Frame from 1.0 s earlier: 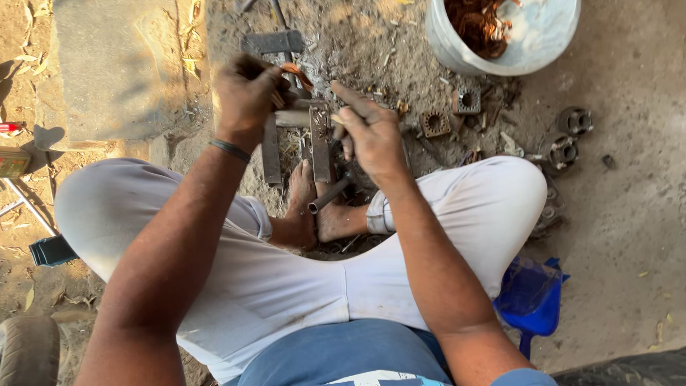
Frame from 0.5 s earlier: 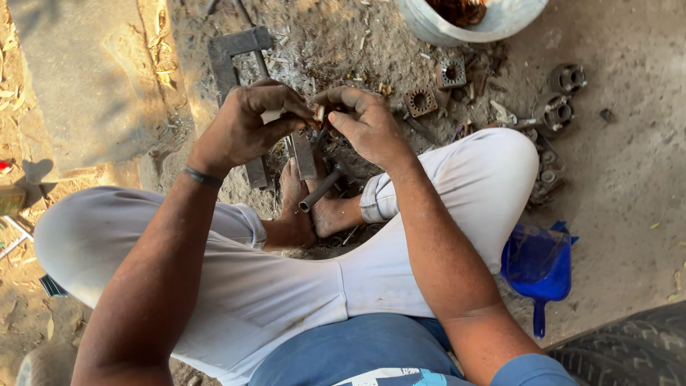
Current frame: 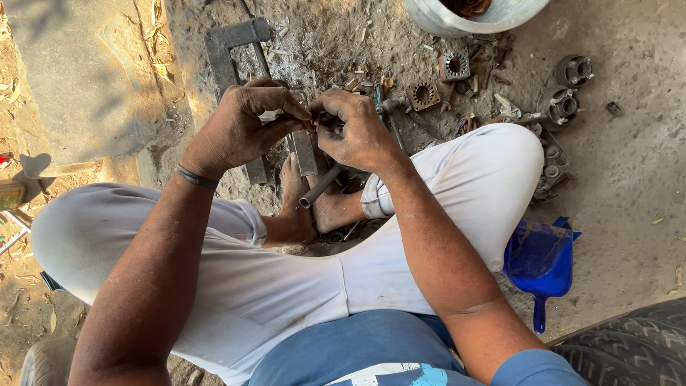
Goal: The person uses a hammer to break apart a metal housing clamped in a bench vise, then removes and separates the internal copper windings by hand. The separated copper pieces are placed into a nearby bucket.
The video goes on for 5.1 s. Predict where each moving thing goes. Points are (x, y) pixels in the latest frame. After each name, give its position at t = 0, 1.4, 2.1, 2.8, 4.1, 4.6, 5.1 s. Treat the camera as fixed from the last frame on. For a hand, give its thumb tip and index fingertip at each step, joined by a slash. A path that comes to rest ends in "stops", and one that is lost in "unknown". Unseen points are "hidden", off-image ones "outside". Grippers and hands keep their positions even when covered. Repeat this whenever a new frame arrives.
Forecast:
small bundle of copper windings: (314, 117) (305, 93) (331, 100) (321, 94) (336, 92) (322, 91) (327, 91)
left hand: (305, 126)/(307, 120) (308, 111)/(294, 106) (329, 117)/(319, 112) (322, 112)/(312, 104) (328, 110)/(330, 100) (321, 105)/(310, 103) (325, 106)/(315, 103)
right hand: (318, 129)/(310, 111) (324, 98)/(318, 88) (341, 99)/(331, 94) (327, 102)/(319, 89) (332, 101)/(327, 92) (325, 96)/(319, 89) (331, 102)/(325, 89)

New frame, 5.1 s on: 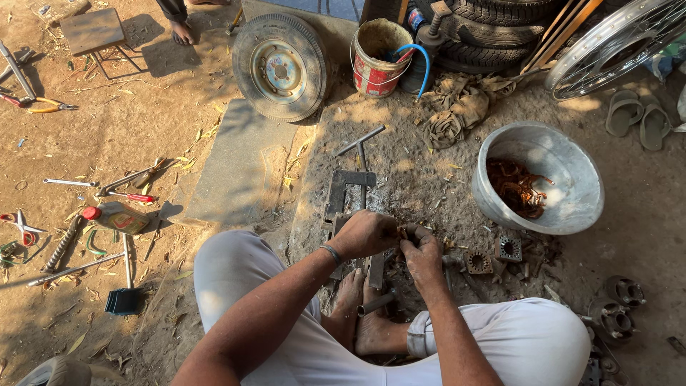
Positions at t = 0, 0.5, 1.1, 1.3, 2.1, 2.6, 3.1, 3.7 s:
left hand: (398, 240)/(391, 236) (396, 235)/(389, 230) (396, 236)/(385, 233) (396, 237)/(386, 234) (395, 235)/(387, 233) (396, 229)/(384, 227) stops
right hand: (401, 241)/(399, 230) (405, 239)/(400, 231) (399, 235)/(401, 231) (392, 238)/(401, 236) (393, 238)/(400, 245) (397, 238)/(394, 238) (398, 237)/(396, 237) (396, 239)/(399, 242)

